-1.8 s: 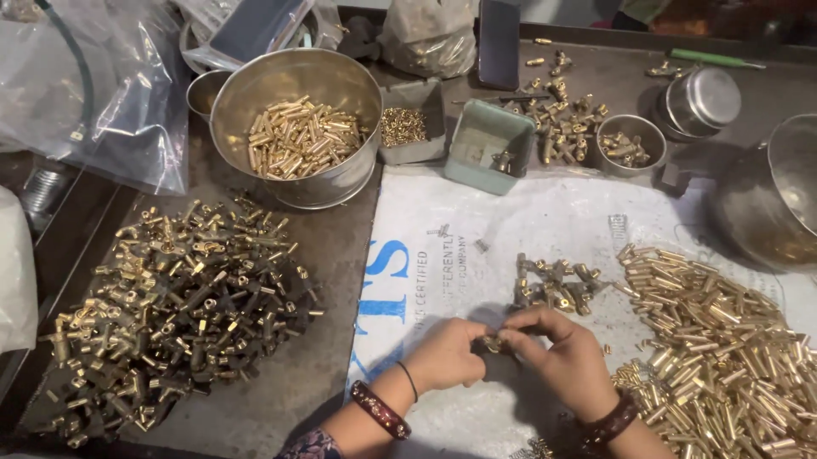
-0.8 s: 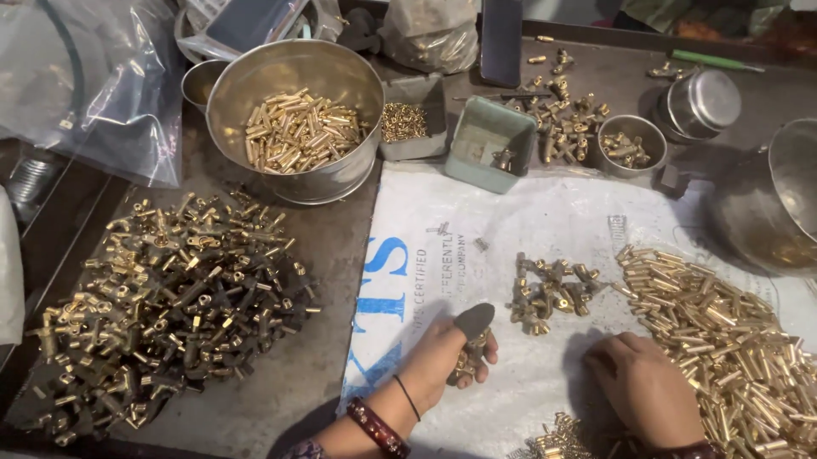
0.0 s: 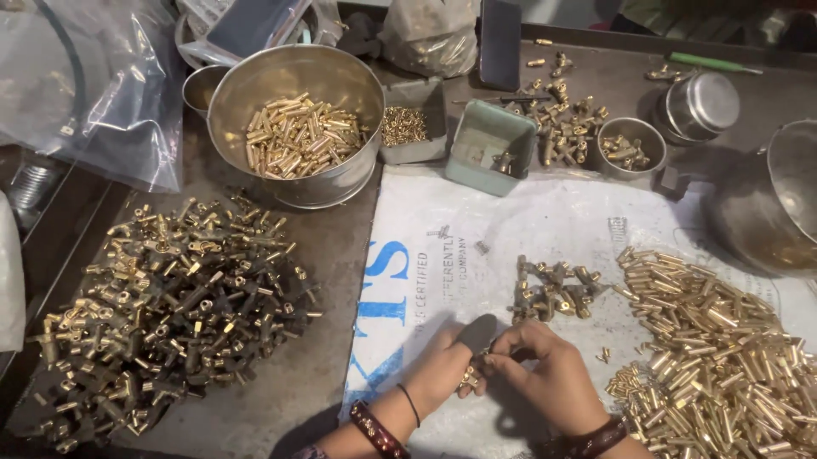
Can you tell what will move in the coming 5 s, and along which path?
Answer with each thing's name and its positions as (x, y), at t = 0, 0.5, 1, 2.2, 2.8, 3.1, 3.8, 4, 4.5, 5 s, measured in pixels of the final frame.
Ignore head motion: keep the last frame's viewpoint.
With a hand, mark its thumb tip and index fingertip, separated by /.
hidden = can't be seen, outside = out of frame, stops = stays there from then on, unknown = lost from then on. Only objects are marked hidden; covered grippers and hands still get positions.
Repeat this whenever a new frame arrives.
handful of dark brass fittings: (472, 372) (485, 377) (413, 302) (499, 364) (495, 366) (505, 360) (481, 386) (482, 386) (477, 374) (477, 378)
left hand: (483, 334)/(493, 354) (494, 357)/(506, 343) (422, 298)/(431, 281) (499, 383)/(515, 371) (498, 376)/(521, 368) (509, 378)/(518, 372) (515, 355)/(517, 377) (512, 355)/(515, 374) (485, 329)/(502, 354) (496, 339)/(505, 360)
right hand: (507, 352)/(510, 344) (542, 318)/(544, 299) (476, 364)/(473, 343) (525, 366)/(526, 354) (595, 312)/(593, 291) (532, 351)/(526, 339) (616, 357)/(614, 341) (608, 357)/(604, 339) (514, 361)/(515, 346) (530, 346)/(536, 337)

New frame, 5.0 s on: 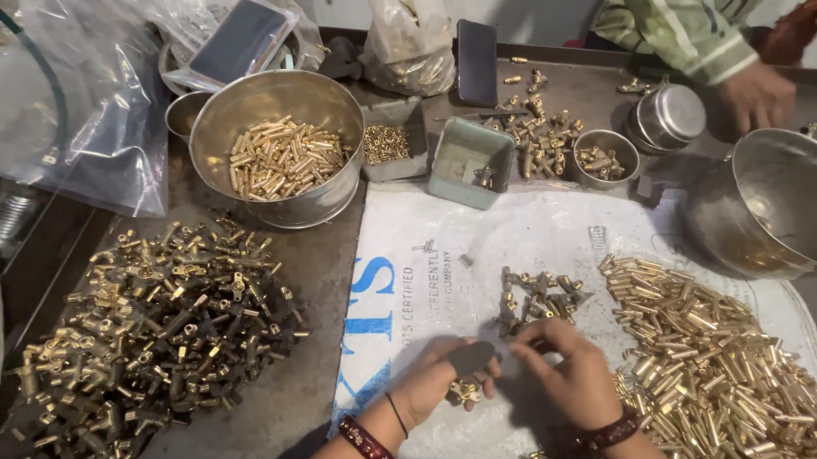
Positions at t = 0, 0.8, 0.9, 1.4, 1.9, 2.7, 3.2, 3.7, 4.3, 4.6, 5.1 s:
handful of dark brass fittings: (465, 388) (474, 372) (480, 369) (484, 365) (483, 366) (491, 375) (488, 370) (492, 371) (485, 373) (483, 374) (490, 370)
left hand: (481, 348)/(492, 369) (501, 372)/(507, 360) (502, 373)/(505, 359) (502, 382)/(507, 359) (501, 381)/(492, 360) (507, 390)/(511, 384) (502, 390)/(507, 381) stops
right hand: (515, 353)/(522, 344) (632, 364)/(632, 351) (633, 370)/(633, 355) (529, 365)/(527, 348) (611, 322)/(609, 304) (518, 356)/(514, 344) (526, 392)/(496, 366) (521, 383)/(509, 354) (510, 377)/(503, 361) (512, 377)/(501, 358) (519, 352)/(513, 337)

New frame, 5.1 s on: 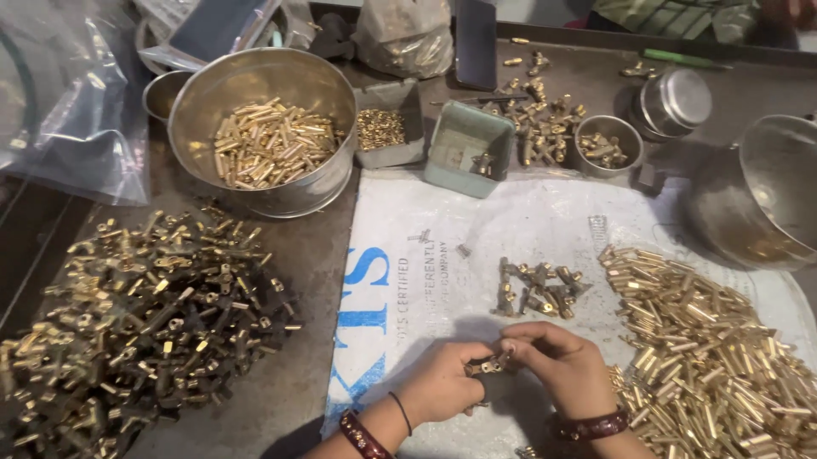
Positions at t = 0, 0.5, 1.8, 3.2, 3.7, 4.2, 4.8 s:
handful of dark brass fittings: (486, 365) (476, 368) (462, 380) hidden hidden hidden hidden
handful of dark brass fittings: hidden hidden hidden (553, 322) (443, 421) (451, 383) (460, 341)
heap of tiny brass pins and springs: outside outside outside outside outside (553, 403) (542, 350)
left hand: (498, 382)/(506, 372) (499, 391)/(503, 380) (465, 327)/(484, 351) (391, 338)/(409, 298) (442, 434)/(448, 430) outside/(513, 458) (461, 364)/(478, 343)
right hand: (517, 347)/(511, 331) (495, 359)/(495, 341) (499, 353)/(498, 340) (551, 331)/(552, 317) (651, 395)/(652, 379) unknown

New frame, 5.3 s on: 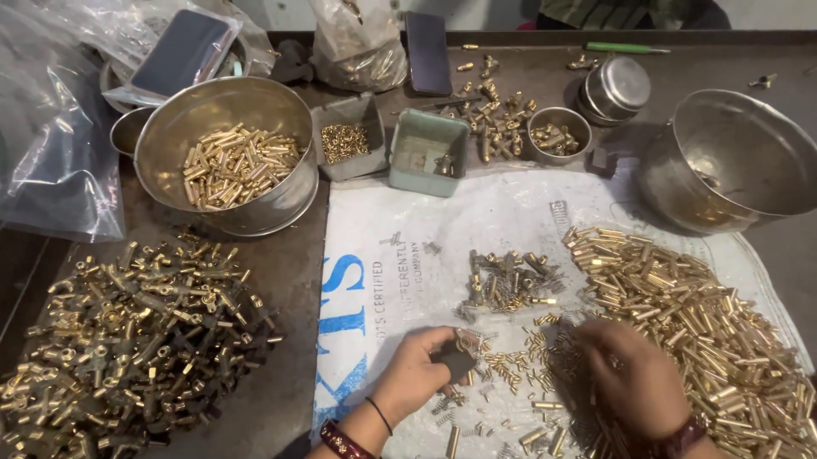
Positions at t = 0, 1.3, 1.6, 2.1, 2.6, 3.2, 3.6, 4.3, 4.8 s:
handful of dark brass fittings: (465, 343) (456, 354) (453, 356) (460, 362) (410, 325) (456, 344) (461, 354) stops
shiny brass tube: hidden hidden hidden hidden hidden hidden (483, 344) (498, 334) (463, 243)
left hand: (461, 362)/(473, 349) (473, 377)/(474, 358) (468, 378)/(474, 356) (469, 378)/(476, 354) (439, 338)/(434, 318) (466, 357)/(471, 340) (467, 371)/(476, 357) (470, 375)/(482, 358) (465, 378)/(481, 363)
right hand: (583, 354)/(574, 335) (476, 352)/(478, 332) (464, 363)/(466, 346) (477, 364)/(469, 352) (485, 351)/(488, 338) (516, 338)/(507, 325) (501, 344)/(489, 332) (511, 331)/(494, 322) (532, 248)/(524, 224)

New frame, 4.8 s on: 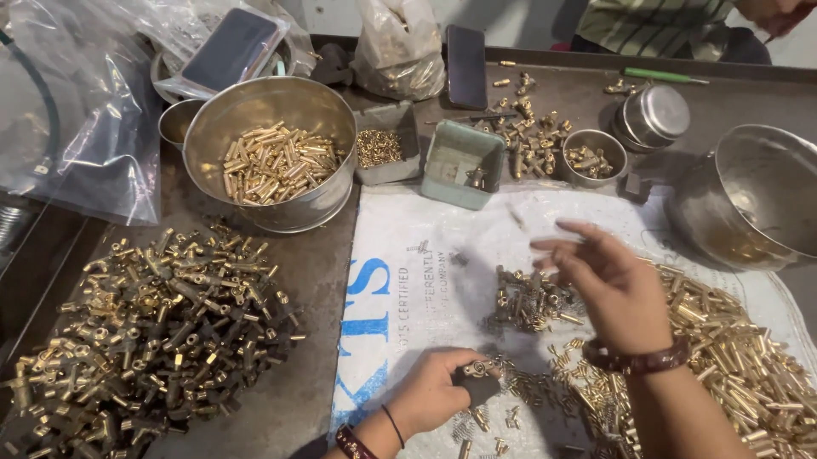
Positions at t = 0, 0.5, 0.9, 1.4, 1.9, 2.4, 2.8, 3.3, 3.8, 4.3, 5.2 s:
handful of dark brass fittings: (477, 370) (475, 366) (476, 369) (470, 365) (483, 372) (479, 369) (476, 374) (462, 387) (456, 366) (461, 370) (460, 382)
shiny brass tube: (487, 252) (460, 159) stops
left hand: (479, 392)/(497, 377) (482, 385)/(494, 368) (480, 389)/(497, 372) (475, 387)/(491, 371) (488, 393)/(486, 382) (475, 390)/(490, 380) (487, 393)/(493, 382) (474, 363)/(478, 385) (454, 327)/(466, 375) (462, 345)/(473, 371) (463, 345)/(471, 371)
right hand: (562, 267)/(555, 242) (648, 306)/(646, 293) (577, 325)/(576, 309) (520, 353)/(511, 338) (506, 359)/(496, 350) (497, 361)/(493, 352) (495, 368)/(492, 360) (537, 342)/(533, 329) (555, 332)/(549, 319) (540, 336)/(540, 326) (495, 335)/(496, 325)

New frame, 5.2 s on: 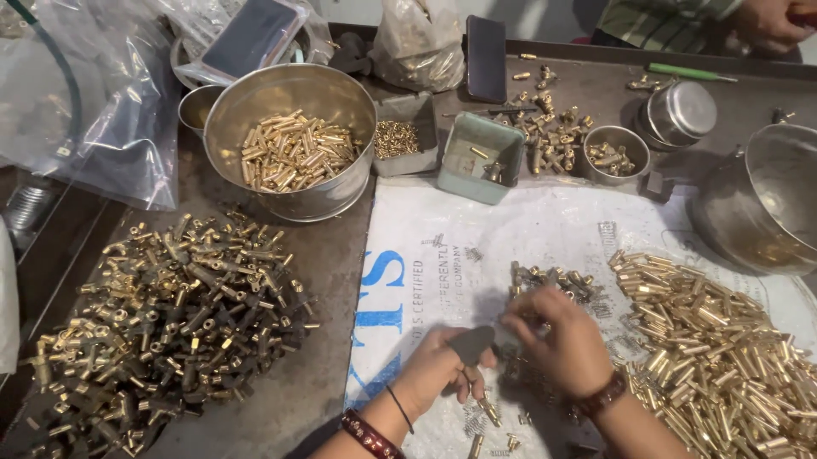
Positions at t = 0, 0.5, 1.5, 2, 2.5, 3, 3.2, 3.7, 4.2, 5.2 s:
handful of dark brass fittings: (468, 371) (469, 336) (479, 354) (465, 326) (475, 347) (485, 355) (487, 356) (463, 380) (469, 378) (487, 345)
left hand: (473, 335)/(480, 361) (482, 354)/(493, 325) (484, 372)/(500, 347) (477, 345)/(493, 328) (483, 366)/(494, 356) (486, 377)/(493, 366) (497, 376)/(497, 365) (486, 359)/(494, 362) (483, 336)/(489, 357) (487, 359)/(495, 360)
right hand: (505, 326)/(506, 317) (518, 324)/(515, 308) (501, 359)/(496, 343) (487, 413)/(486, 394) (519, 356)/(511, 332) (509, 350)/(507, 334) (517, 343)/(513, 327) (494, 365)/(496, 340) (497, 365)/(495, 343) (599, 304)/(592, 286)

